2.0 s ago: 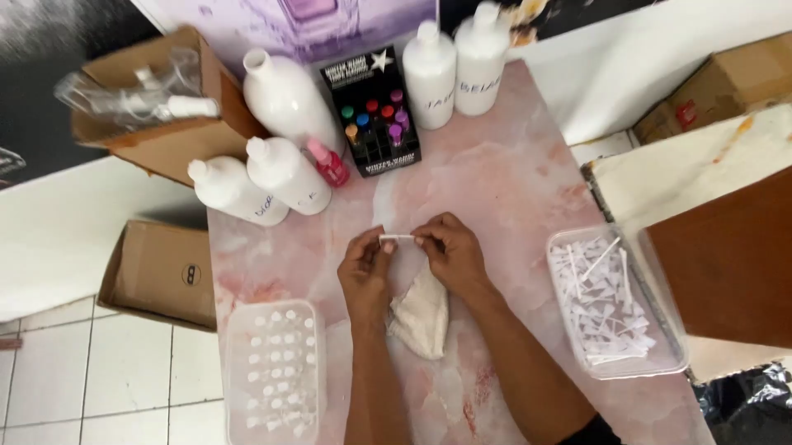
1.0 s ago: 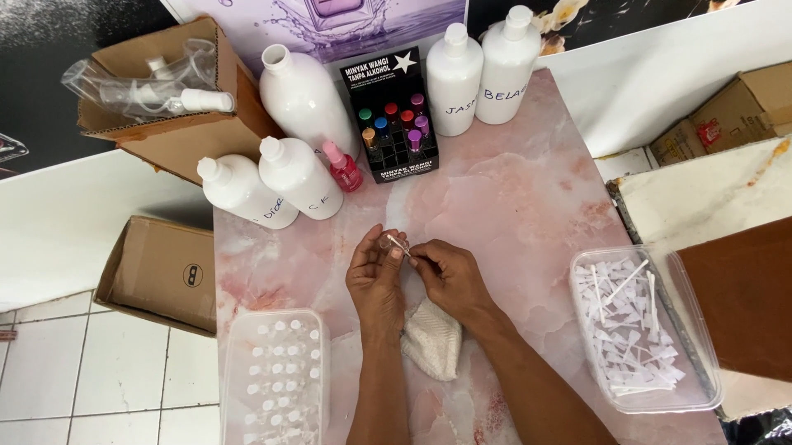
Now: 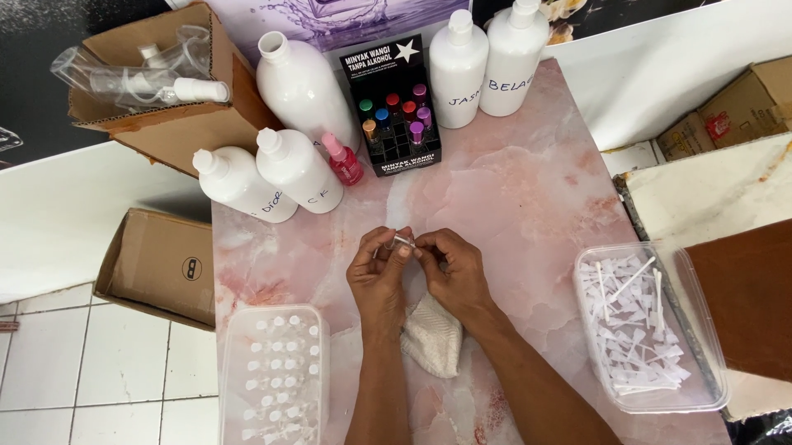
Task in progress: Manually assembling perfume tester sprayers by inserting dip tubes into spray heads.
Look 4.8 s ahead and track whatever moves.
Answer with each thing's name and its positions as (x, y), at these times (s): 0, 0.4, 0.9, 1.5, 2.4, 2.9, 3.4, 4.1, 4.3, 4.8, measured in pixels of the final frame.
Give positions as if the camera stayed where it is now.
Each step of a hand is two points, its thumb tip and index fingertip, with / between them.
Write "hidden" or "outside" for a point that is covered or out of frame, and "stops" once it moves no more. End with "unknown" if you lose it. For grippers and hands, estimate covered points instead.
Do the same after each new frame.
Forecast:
left hand: (408, 246)/(394, 233) (425, 252)/(403, 238) (408, 246)/(392, 230) (416, 251)/(400, 231) (406, 250)/(391, 230) (399, 247)/(386, 233) (407, 248)/(388, 231) (416, 253)/(400, 236) stops

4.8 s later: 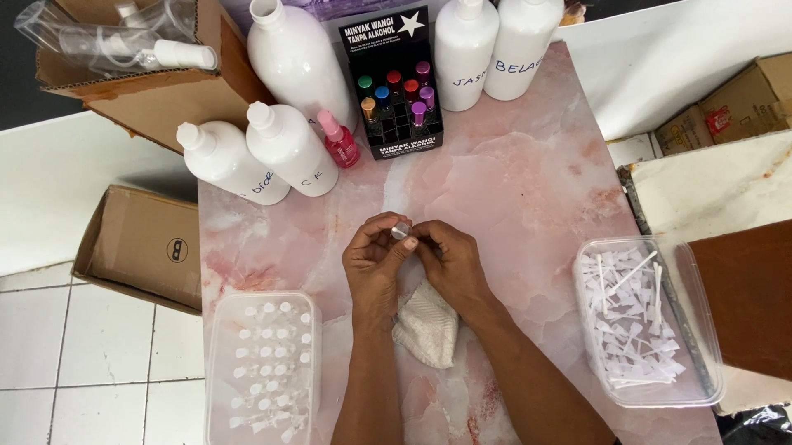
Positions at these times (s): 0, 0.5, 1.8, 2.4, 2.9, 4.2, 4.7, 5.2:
left hand: (417, 238)/(397, 224) (416, 237)/(393, 224) (407, 235)/(392, 215) (414, 238)/(396, 220) (411, 239)/(392, 220) (400, 219)/(409, 234) (399, 238)/(405, 219) (405, 238)/(412, 217)
right hand: (410, 237)/(406, 237) (408, 243)/(407, 243) (413, 236)/(410, 238) (421, 231)/(414, 228) (415, 234)/(413, 234) (439, 213)/(426, 219) (442, 213)/(430, 216) (439, 214)/(437, 208)

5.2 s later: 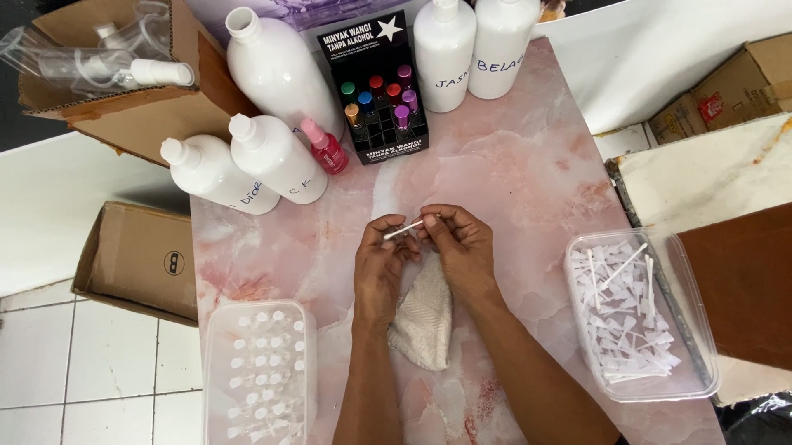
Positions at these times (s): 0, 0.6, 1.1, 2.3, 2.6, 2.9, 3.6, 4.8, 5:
white cotton swab: (411, 225) (415, 226) (418, 222) (423, 221) (409, 225) (418, 222) (415, 226) (421, 216) (425, 214)
left hand: (393, 242)/(400, 220) (379, 226)/(398, 227) (402, 235)/(395, 227) (392, 231)/(396, 222) (397, 232)/(393, 228) (397, 233)/(393, 228) (379, 220)/(398, 228) (396, 234)/(385, 220) (394, 232)/(385, 219)
right hand: (427, 216)/(425, 210) (429, 213)/(426, 209) (434, 210)/(431, 208) (435, 211)/(434, 208) (423, 218)/(422, 216) (432, 212)/(430, 211) (423, 219)/(425, 216) (438, 208)/(439, 205) (441, 207)/(442, 205)

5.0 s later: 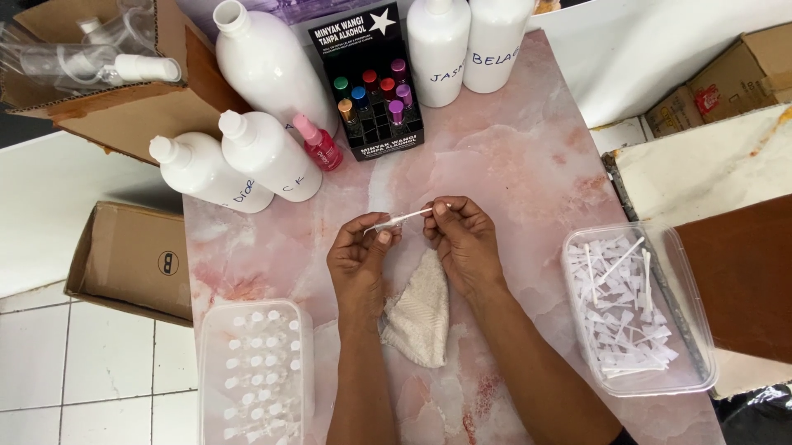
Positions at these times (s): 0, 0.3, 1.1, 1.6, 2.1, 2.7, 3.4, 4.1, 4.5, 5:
small clear glass vial: (386, 226) (389, 227) (384, 226) (365, 226) (381, 227) (377, 226) stops
white cotton swab: (418, 213) (414, 218) (410, 217) (381, 235) (393, 233) (388, 235) stops
left hand: (388, 231)/(378, 218) (377, 223)/(386, 217) (388, 230)/(381, 222) (370, 231)/(353, 218) (380, 233)/(375, 215) (376, 230)/(366, 214) (374, 229)/(365, 214) (378, 230)/(361, 216) (374, 234)/(368, 215) (378, 229)/(362, 211)
right hand: (435, 205)/(435, 203) (419, 214)/(423, 211) (417, 210)/(426, 209) (392, 246)/(387, 246) (398, 238)/(389, 234) (395, 238)/(386, 235) (395, 238)/(385, 236) (392, 241)/(386, 239) (396, 237)/(387, 238) (398, 231)/(388, 237)

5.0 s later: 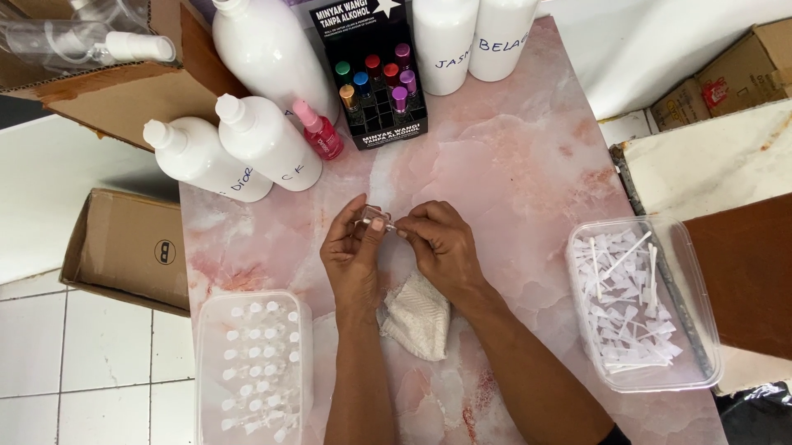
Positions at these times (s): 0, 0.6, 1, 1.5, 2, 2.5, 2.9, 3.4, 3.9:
small clear glass vial: (376, 218) (381, 218) (377, 221) (414, 229) (410, 230) (413, 224) (413, 228) (389, 238) (387, 293)
white cotton swab: (390, 226) (392, 225) (393, 224) (420, 217) (415, 224) (426, 215) (423, 218) (461, 217) (475, 266)
left hand: (382, 220)/(366, 201) (377, 225)/(370, 205) (373, 221)/(366, 209) (431, 235)/(421, 214) (425, 235)/(419, 220) (423, 230)/(413, 215) (421, 234)/(414, 219) (402, 249)/(389, 230) (399, 299)/(384, 285)
right hand: (403, 222)/(392, 228) (400, 228)/(395, 225) (402, 222)/(397, 221) (420, 205)/(424, 195) (409, 219)/(409, 214) (419, 207)/(428, 203) (419, 210)/(426, 208) (467, 199)/(467, 200) (475, 269)/(475, 261)

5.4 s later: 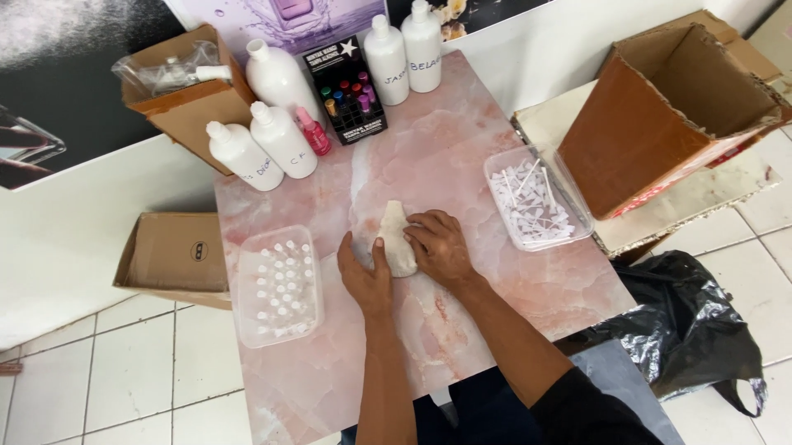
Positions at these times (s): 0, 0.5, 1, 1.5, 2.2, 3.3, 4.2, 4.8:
small white plastic dip tube: hidden hidden hidden hidden (395, 215) (368, 186) (357, 201) (387, 188)
left hand: (378, 240)/(349, 236) (438, 244)/(434, 236) (534, 235)/(531, 206) (531, 235)/(531, 200) (363, 227)/(361, 214) (368, 206)/(354, 195) (356, 205)/(359, 202) (355, 202)/(355, 198)
right hand: (408, 234)/(404, 233) (439, 243)/(434, 241) (539, 219)/(531, 226) (539, 217)/(528, 214) (397, 208)/(397, 193) (362, 189)/(366, 182) (358, 192)/(357, 199) (388, 179)/(383, 181)

